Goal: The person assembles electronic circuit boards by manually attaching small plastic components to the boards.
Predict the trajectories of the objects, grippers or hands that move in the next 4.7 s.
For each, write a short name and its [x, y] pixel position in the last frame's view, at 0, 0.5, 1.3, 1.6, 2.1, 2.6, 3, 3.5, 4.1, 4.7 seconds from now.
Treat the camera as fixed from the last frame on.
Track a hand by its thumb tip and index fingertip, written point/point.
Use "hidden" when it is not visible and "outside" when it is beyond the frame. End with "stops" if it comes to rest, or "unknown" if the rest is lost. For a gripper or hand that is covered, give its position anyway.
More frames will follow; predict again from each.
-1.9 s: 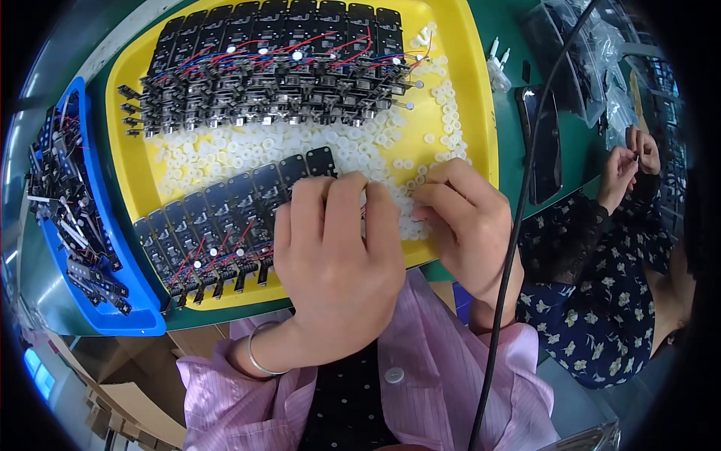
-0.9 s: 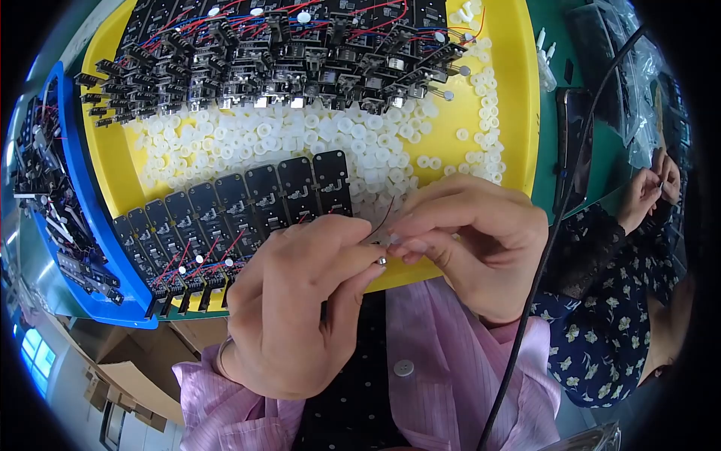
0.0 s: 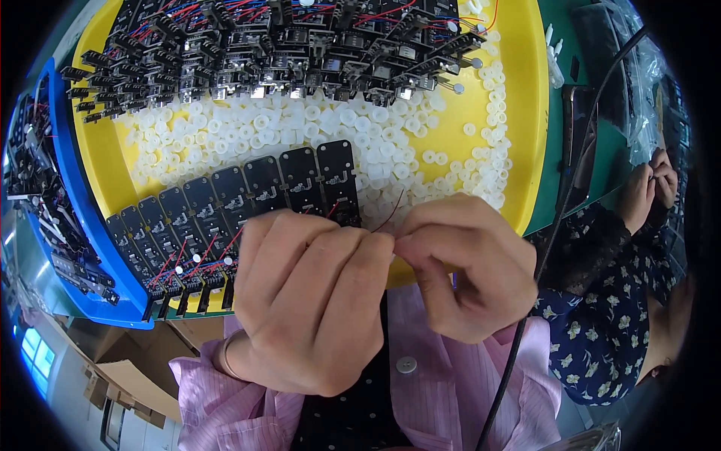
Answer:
small white plastic cap: hidden hidden hidden [364, 217] [381, 223] [393, 213] stops
small white plastic cap: hidden hidden [406, 235] [371, 230] [374, 249] [370, 241] hidden hidden hidden hidden
small white plastic cap: hidden hidden hidden hidden hidden hidden hidden hidden [478, 196] [394, 220]
left hand: [360, 248]/[376, 233] [332, 230]/[339, 210] [336, 243]/[351, 231] [326, 233]/[340, 218] [327, 234]/[346, 222] [345, 237]/[353, 213] [355, 244]/[380, 228] [299, 230]/[306, 206] [339, 216]/[340, 207] [319, 239]/[328, 210]
right hand: [407, 252]/[402, 238] [444, 199]/[439, 156] [418, 227]/[413, 212] [380, 238]/[380, 228] [394, 250]/[380, 247] [397, 232]/[382, 228] [392, 227]/[378, 215] [473, 213]/[468, 182] [466, 201]/[475, 187] [391, 227]/[384, 212]

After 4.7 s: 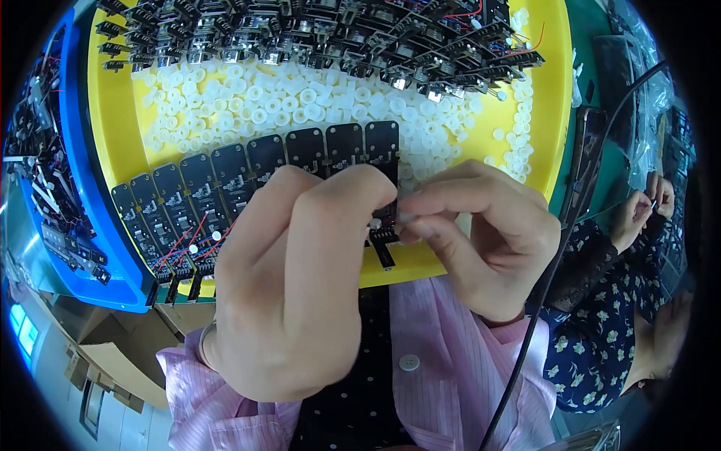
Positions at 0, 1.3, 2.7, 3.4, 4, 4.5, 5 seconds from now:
small white plastic cap: [403, 216] [401, 192] stops
small white plastic cap: hidden hidden [369, 196] [357, 209] stops
left hand: [333, 228]/[353, 196] [346, 222]/[363, 197] [324, 210]/[322, 172] [309, 209]/[282, 170] [292, 204]/[278, 159] [309, 214]/[319, 198] [278, 206]/[284, 187]
right hand: [405, 221]/[403, 204] [465, 195]/[468, 162] [381, 215]/[369, 193] [372, 219]/[349, 203] [431, 197]/[415, 178] [463, 169]/[462, 158] [494, 156]/[481, 138]

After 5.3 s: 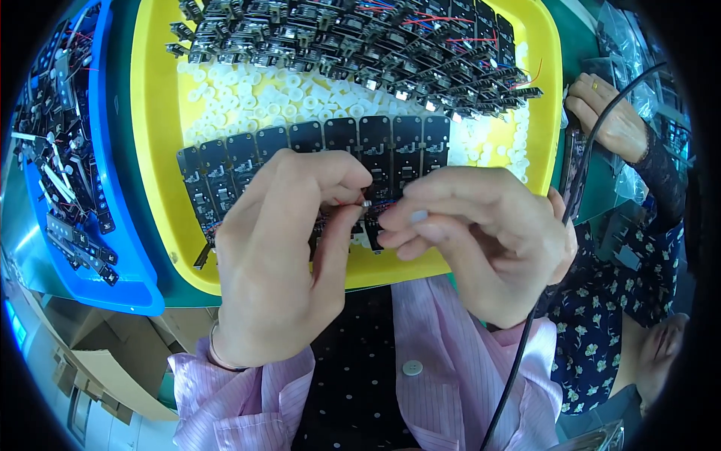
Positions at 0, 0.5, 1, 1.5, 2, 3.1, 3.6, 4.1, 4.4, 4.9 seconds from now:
small white plastic cap: [418, 216] [375, 209] [375, 221] [376, 232] stops
small white plastic cap: hidden hidden hidden hidden hidden hidden [419, 260] [344, 255] [336, 259] [335, 267]
left hand: [346, 208]/[355, 189] [341, 214]/[324, 174] [342, 208]/[346, 182] [309, 221]/[314, 204] [320, 232]/[329, 230] [311, 236]/[328, 227] [305, 258]/[326, 240] [294, 257]/[306, 223] [297, 261]/[278, 223] [296, 260]/[272, 229]
right hand: [430, 213]/[412, 177] [387, 206]/[389, 198] [378, 208]/[367, 192] [506, 199]/[509, 180] [468, 212]/[473, 202] [482, 263]/[504, 262] [422, 281]/[429, 275] [363, 260]/[350, 253] [349, 268]/[340, 258] [346, 277]/[336, 271]

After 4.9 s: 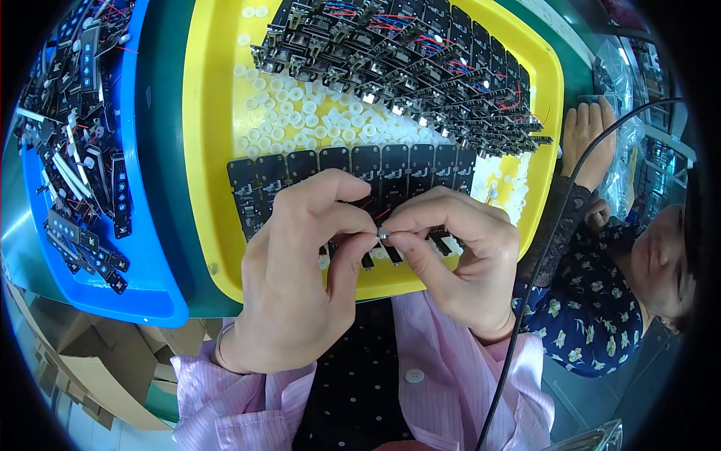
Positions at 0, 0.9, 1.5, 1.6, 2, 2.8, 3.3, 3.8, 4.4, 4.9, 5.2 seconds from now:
small white plastic cap: [383, 233] [393, 209] stops
small white plastic cap: hidden hidden [499, 208] [471, 229] [352, 214] [363, 207] [370, 204] stops
small white plastic cap: hidden hidden hidden hidden hidden hidden hidden hidden [374, 209] [344, 219] [346, 219]
left hand: [347, 233]/[351, 189] [322, 230]/[335, 217] [314, 237]/[332, 222] [311, 238]/[329, 221] [319, 229]/[324, 188] [324, 232]/[345, 208] [311, 232]/[331, 214] [308, 216]/[322, 195] [299, 211]/[309, 175] [313, 222]/[302, 185] [314, 223]/[310, 191]
right hand: [394, 240]/[392, 229] [510, 215]/[515, 190] [496, 219]/[502, 209] [471, 236]/[477, 223] [368, 218]/[356, 207] [381, 233]/[369, 221] [482, 216]/[486, 200] [505, 180]/[508, 176] [389, 205]/[381, 200] [349, 222]/[348, 214] [354, 226]/[345, 209]

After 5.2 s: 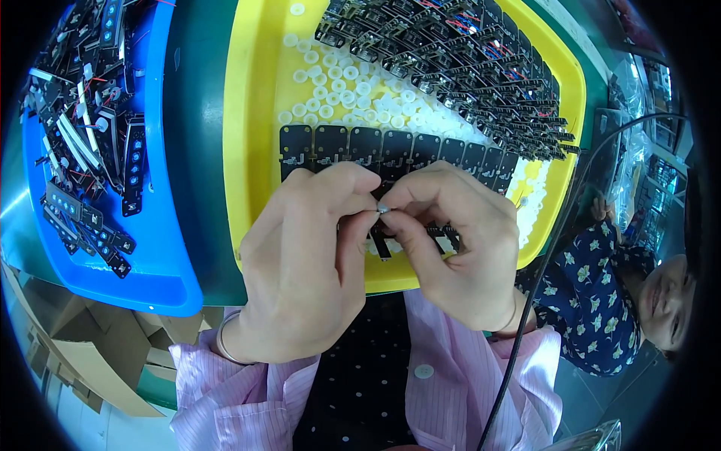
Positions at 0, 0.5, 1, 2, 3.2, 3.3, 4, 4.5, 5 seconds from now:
black circuit board panel: [397, 158] [397, 158] [397, 158] [397, 158] [397, 158] [397, 158] [417, 167] [488, 212] [443, 60]
small white plastic cap: [484, 196] [484, 196] [484, 196] [484, 196] [484, 196] [484, 196] [496, 188] hidden hidden
small white plastic cap: [467, 199] [467, 199] [467, 199] [467, 199] [467, 199] [467, 199] [484, 192] hidden hidden
small white plastic cap: [448, 199] [448, 199] [448, 199] [448, 199] [448, 199] [448, 199] [469, 193] hidden hidden
small white plastic cap: [430, 202] [430, 202] [430, 202] [430, 202] [430, 202] [430, 202] [455, 196] hidden hidden
small white plastic cap: [407, 195] [407, 195] [407, 195] [407, 195] [407, 195] [407, 195] [431, 191] hidden hidden
small white plastic cap: [383, 209] [380, 188] [380, 188] [380, 188] [380, 188] [380, 188] [404, 187] hidden hidden
small white plastic cap: hidden hidden hidden [331, 190] [341, 180] [341, 180] [380, 195] hidden hidden
left hand: [353, 210]/[362, 175] [329, 216]/[348, 167] [329, 214]/[342, 198] [304, 195]/[308, 161] [297, 187]/[301, 139] [278, 187]/[286, 161] [352, 253]/[358, 223] outside/[387, 290] unknown
right hand: [394, 217]/[389, 199] [467, 227]/[462, 206] [516, 219]/[520, 213] [363, 187]/[351, 174] [503, 167]/[500, 147] [531, 178]/[528, 161] [503, 226]/[512, 201] [513, 195]/[543, 161] [549, 154]/[533, 152]

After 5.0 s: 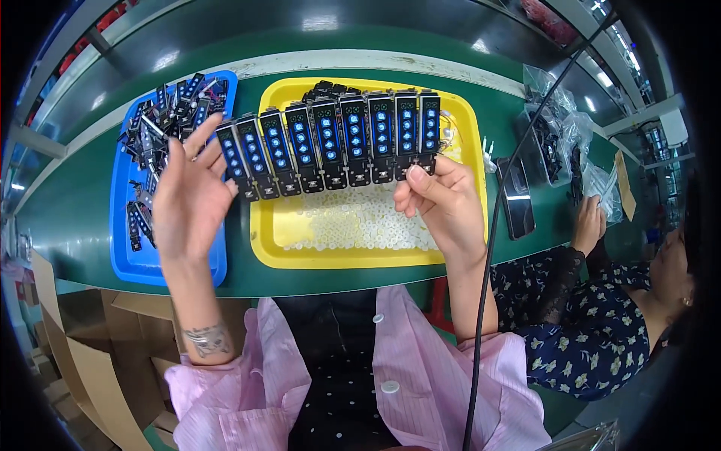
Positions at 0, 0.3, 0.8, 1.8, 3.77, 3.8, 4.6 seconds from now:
black circuit board panel: [330, 144] [298, 174] [262, 178] [128, 234] [120, 225] [122, 222] [140, 204]
left hand: [182, 143]/[229, 124] [313, 199]/[309, 173] [302, 199]/[281, 173] [157, 228]/[145, 217] [132, 229]/[147, 226] [133, 228]/[149, 226] [143, 222]/[153, 228]
right hand: [410, 170]/[401, 174] [385, 191]/[374, 194] [343, 182]/[333, 185] [156, 211]/[171, 211] [144, 213]/[159, 193] [141, 214]/[157, 199] [154, 216]/[159, 218]

